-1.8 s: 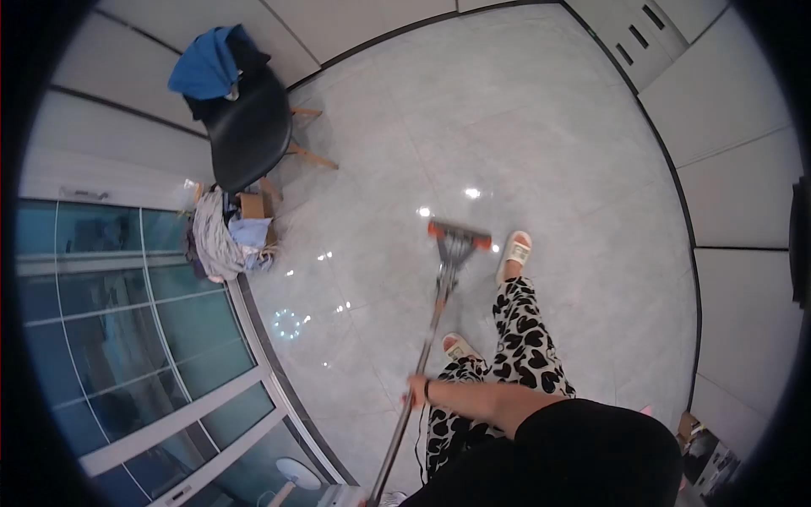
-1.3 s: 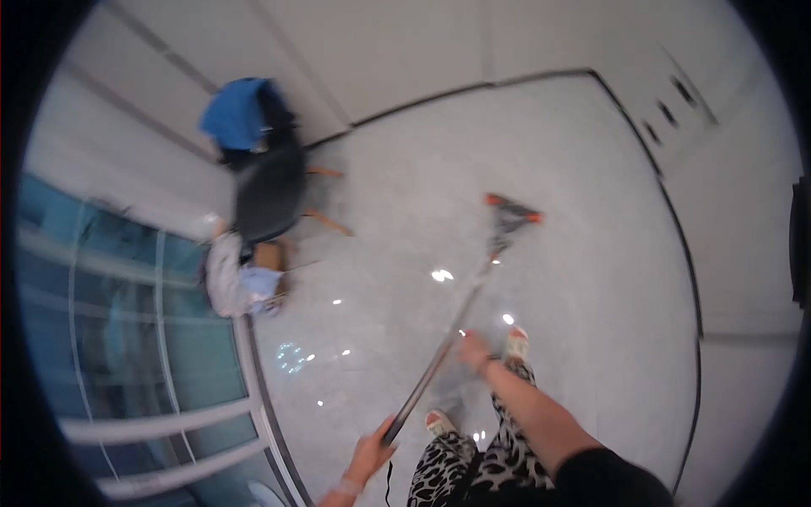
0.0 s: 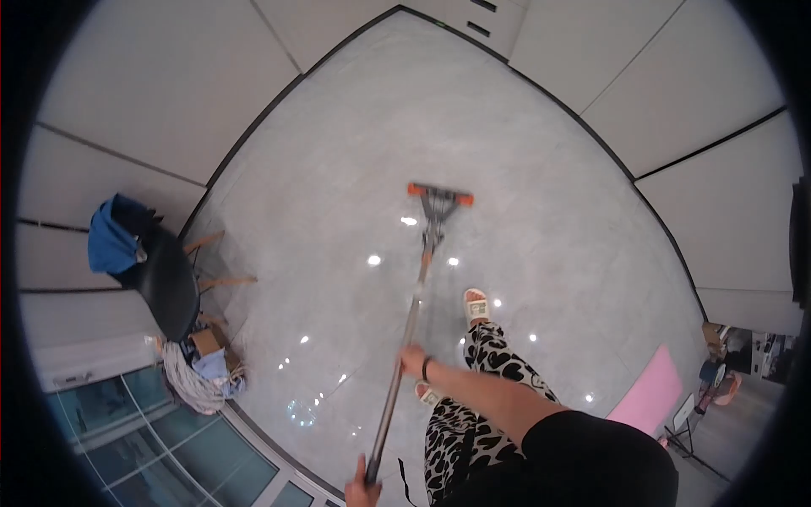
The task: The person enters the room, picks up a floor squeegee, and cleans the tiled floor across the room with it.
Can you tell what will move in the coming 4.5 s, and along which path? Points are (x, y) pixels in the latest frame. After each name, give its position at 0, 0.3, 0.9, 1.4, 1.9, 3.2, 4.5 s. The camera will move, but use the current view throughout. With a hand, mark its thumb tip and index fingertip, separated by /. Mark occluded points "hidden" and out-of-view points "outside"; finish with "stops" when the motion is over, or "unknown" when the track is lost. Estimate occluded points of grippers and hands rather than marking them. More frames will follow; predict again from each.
gray and orange long-handled floor squeegee mop: (417, 302) (494, 122) (440, 403) (503, 366) (452, 441) (335, 502) outside
left hand: (378, 484)/(370, 462) (475, 221)/(469, 189) outside (437, 500)/(435, 481) outside outside outside
right hand: (398, 365)/(401, 362) (491, 228)/(488, 226) (387, 453)/(386, 452) (467, 398)/(468, 397) (456, 414)/(455, 419) outside outside

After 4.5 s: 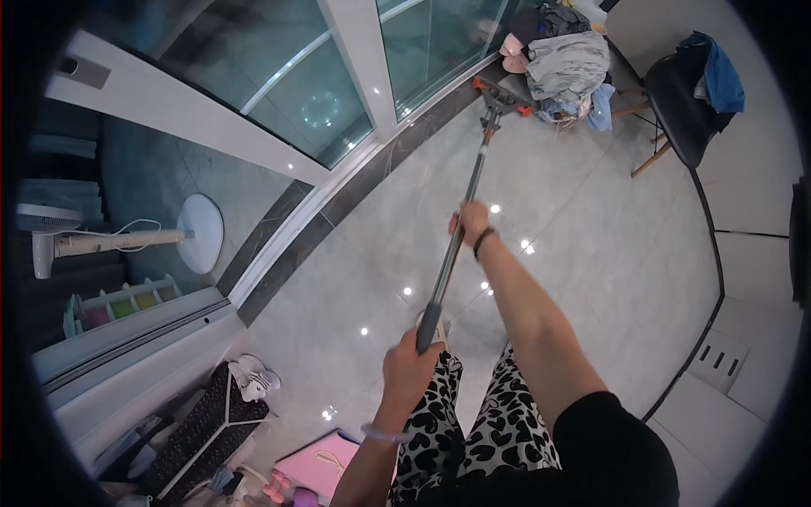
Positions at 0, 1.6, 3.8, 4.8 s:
gray and orange long-handled floor squeegee mop: (473, 184) hidden hidden (529, 504)

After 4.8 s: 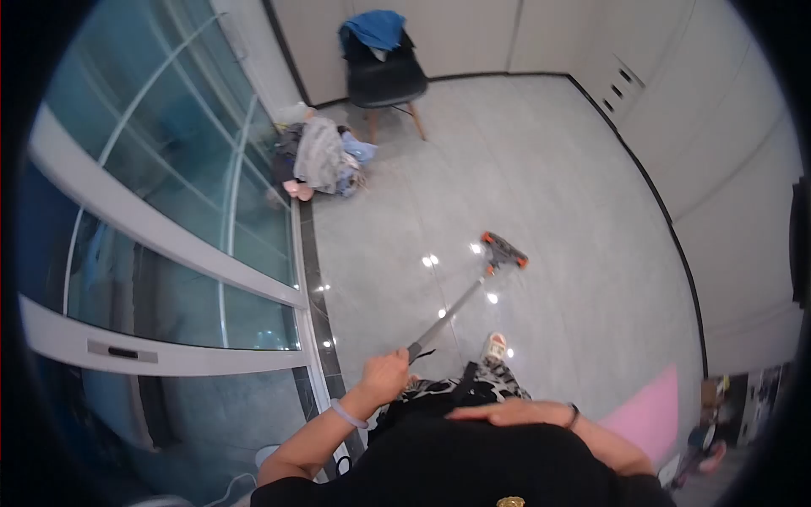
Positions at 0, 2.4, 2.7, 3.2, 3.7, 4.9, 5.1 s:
gray and orange long-handled floor squeegee mop: (461, 302) (545, 313) (632, 281) (591, 340) hidden hidden (559, 433)
left hand: (401, 371)/(399, 361) (481, 377)/(469, 367) (591, 310)/(587, 305) (519, 369)/(519, 358) unknown
right hand: (490, 419)/(456, 414) (509, 328)/(511, 329) (603, 293)/(609, 294) (556, 339)/(549, 342) unknown

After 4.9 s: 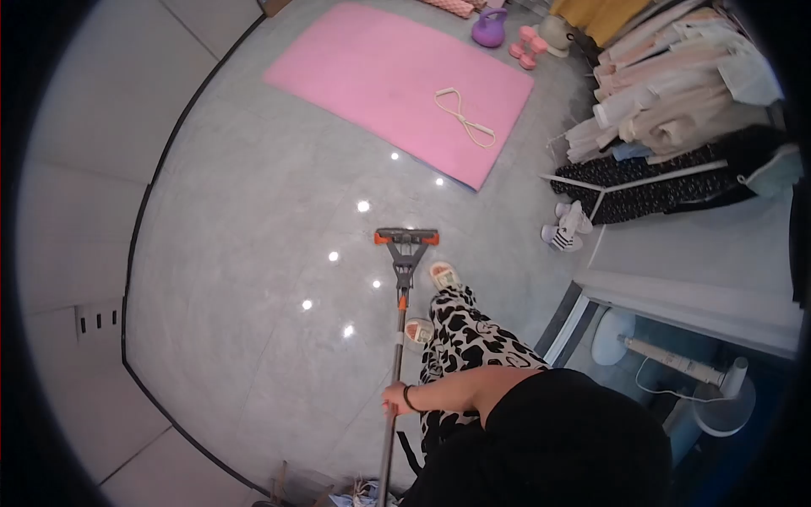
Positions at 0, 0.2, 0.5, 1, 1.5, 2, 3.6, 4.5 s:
gray and orange long-handled floor squeegee mop: hidden (431, 333) (524, 249) (514, 265) (532, 206) (519, 203) (463, 478) (544, 438)

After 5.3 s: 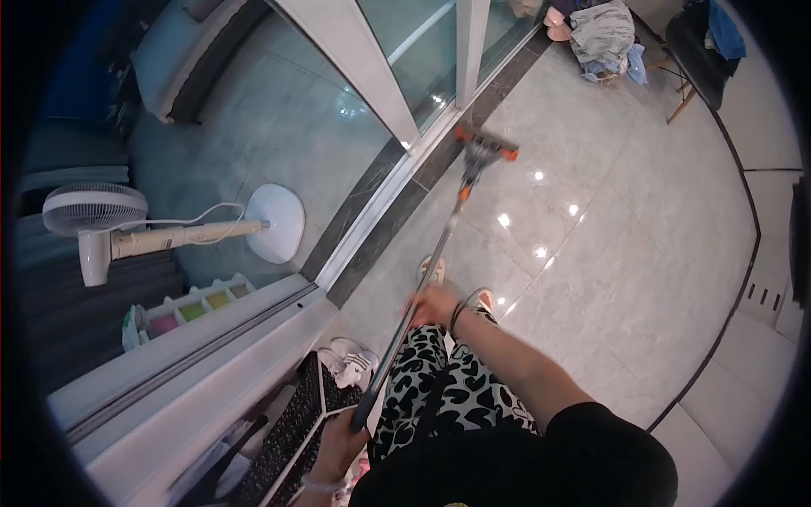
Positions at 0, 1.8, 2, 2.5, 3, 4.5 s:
gray and orange long-handled floor squeegee mop: (441, 246) (377, 183) (327, 147) (345, 154) (278, 97) (193, 116)
left hand: (366, 429)/(361, 421) (164, 145)/(185, 135) (141, 95)/(159, 87) (150, 82)/(178, 71) (162, 10)/(180, 7) (100, 46)/(101, 51)
right hand: (414, 295)/(409, 298) (382, 187)/(381, 183) (348, 145)/(348, 145) (354, 143)/(353, 142) (311, 93)/(309, 90) (263, 165)/(262, 155)

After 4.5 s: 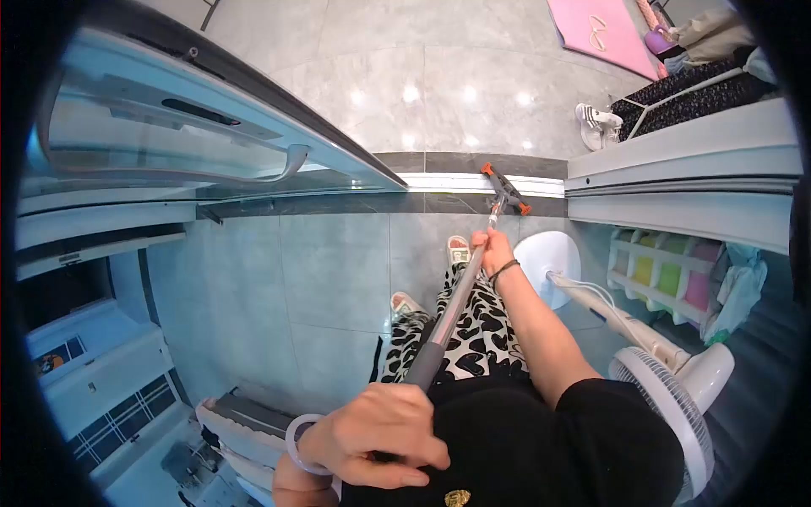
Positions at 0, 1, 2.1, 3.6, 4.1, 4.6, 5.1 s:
gray and orange long-handled floor squeegee mop: (476, 259) (367, 304) (380, 327) (435, 286) (476, 276) (307, 363) (355, 356)
left hand: (429, 465)/(439, 447) (273, 486)/(276, 480) outside outside (420, 429)/(429, 422) (218, 496)/(224, 499) (253, 451)/(260, 450)
right hand: (487, 224)/(479, 230) (398, 262)/(392, 264) (387, 317)/(382, 316) (408, 302)/(405, 301) (486, 236)/(489, 241) (325, 336)/(328, 335) (407, 299)/(410, 305)

